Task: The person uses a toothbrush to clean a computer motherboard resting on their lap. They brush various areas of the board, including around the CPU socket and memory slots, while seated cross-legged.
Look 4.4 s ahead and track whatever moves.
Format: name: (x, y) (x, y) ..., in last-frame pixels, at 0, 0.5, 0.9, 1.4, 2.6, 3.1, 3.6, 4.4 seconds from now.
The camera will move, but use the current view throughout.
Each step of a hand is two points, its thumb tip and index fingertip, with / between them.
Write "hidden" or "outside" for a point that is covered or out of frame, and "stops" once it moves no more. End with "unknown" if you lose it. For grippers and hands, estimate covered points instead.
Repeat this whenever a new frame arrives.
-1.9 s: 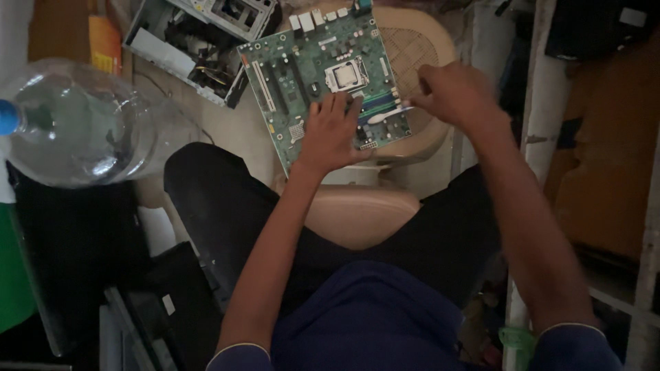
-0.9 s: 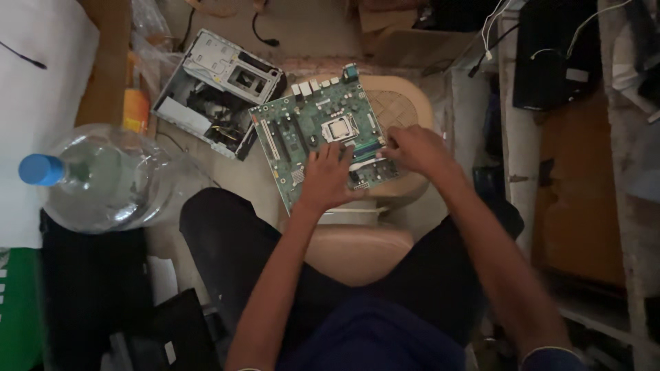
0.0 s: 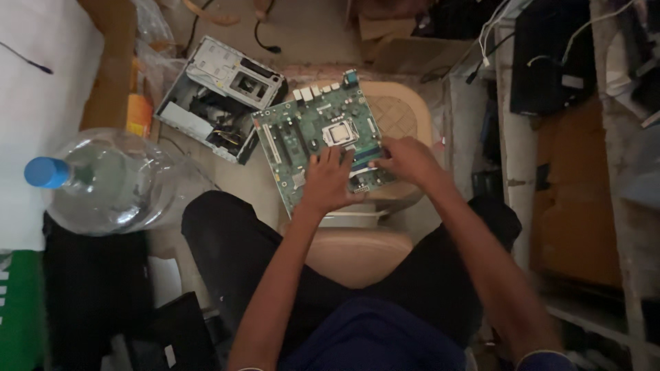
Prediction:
white toothbrush: (369, 168) (389, 182) (388, 178) (375, 178) (381, 190) (395, 179) (392, 168) (391, 162)
right hand: (375, 164)/(387, 155) (394, 176)/(412, 168) (396, 172)/(414, 162) (383, 176)/(398, 164) (387, 201)/(391, 206) (407, 188)/(410, 189) (403, 166)/(411, 166) (404, 157)/(416, 148)

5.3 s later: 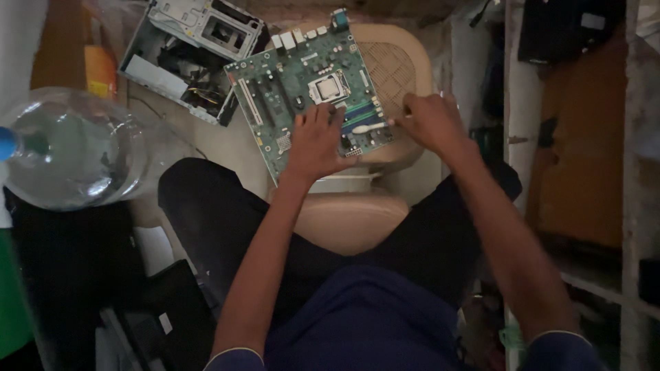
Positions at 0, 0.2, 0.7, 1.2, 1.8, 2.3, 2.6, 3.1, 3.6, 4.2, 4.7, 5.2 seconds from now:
white toothbrush: (384, 125) (386, 126) (386, 126) (386, 125) (386, 129) (382, 123) (379, 121) (391, 146) (399, 154) (386, 125) (378, 114) (381, 102)
left hand: (357, 160)/(339, 109) (357, 160)/(339, 109) (359, 160)/(339, 107) (360, 160)/(338, 108) (358, 160)/(340, 107) (361, 160)/(340, 107) (362, 161)/(341, 107) (357, 160)/(339, 109) (361, 161)/(340, 107) (361, 161)/(340, 109) (362, 160)/(341, 97) (358, 159)/(342, 92)
right hand: (393, 123)/(410, 115) (392, 126)/(410, 117) (396, 126)/(412, 117) (398, 126)/(412, 119) (395, 127)/(411, 119) (389, 120)/(407, 111) (390, 120)/(406, 110) (404, 145)/(420, 140) (404, 154)/(416, 151) (394, 126)/(408, 128) (390, 107)/(406, 104) (388, 101)/(404, 93)

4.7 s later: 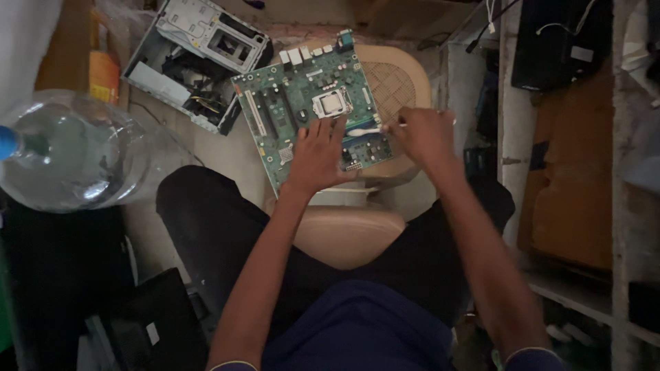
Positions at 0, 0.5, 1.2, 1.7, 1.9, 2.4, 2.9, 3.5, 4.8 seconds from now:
white toothbrush: (377, 130) (380, 119) (386, 117) (391, 119) (400, 111) (397, 180) (389, 174) (392, 170) (388, 150)
right hand: (390, 123)/(405, 121) (388, 117)/(403, 111) (396, 113)/(410, 107) (401, 116)/(416, 111) (412, 114)/(426, 112) (409, 187)/(413, 191) (393, 182)/(393, 188) (396, 177)/(397, 184) (397, 161)/(401, 167)

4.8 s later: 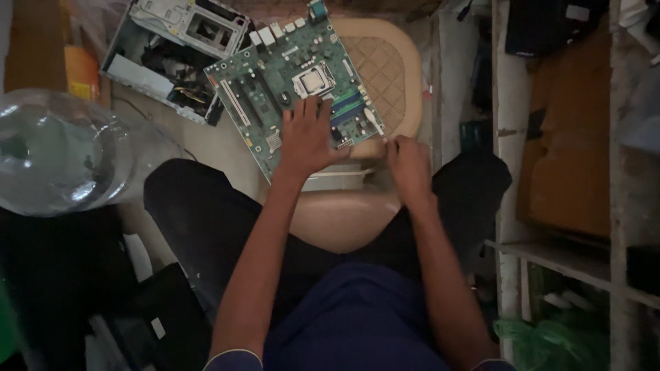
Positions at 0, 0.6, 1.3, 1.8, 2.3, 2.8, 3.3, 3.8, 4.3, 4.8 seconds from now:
white toothbrush: (379, 130) (383, 132) (371, 154) (365, 159) (368, 157) (369, 146) (358, 150) (358, 140) (367, 147) (367, 147)
right hand: (389, 140)/(394, 147) (394, 145)/(396, 151) (373, 163)/(373, 170) (365, 159)/(362, 170) (369, 161)/(365, 172) (369, 152)/(367, 163) (358, 159)/(361, 163) (361, 153)/(366, 163) (370, 157)/(374, 163) (373, 162)/(381, 168)

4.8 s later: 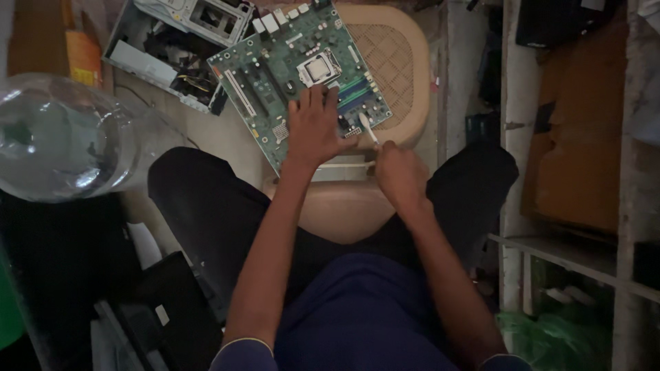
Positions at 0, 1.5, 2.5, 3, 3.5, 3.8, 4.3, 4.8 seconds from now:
white toothbrush: (373, 138) (390, 143) (404, 151) (400, 149) (390, 145) (398, 143) (389, 140) (405, 149)
green computer motherboard: (301, 85) (311, 96) stops
left hand: (357, 139)/(333, 91) (342, 165)/(338, 112) stops
right hand: (378, 154)/(387, 160) (398, 147)/(410, 156) (409, 151)/(416, 157) (404, 150)/(414, 158) (399, 144)/(407, 147) (406, 144)/(418, 151) (399, 141)/(407, 140) (409, 153)/(416, 151)

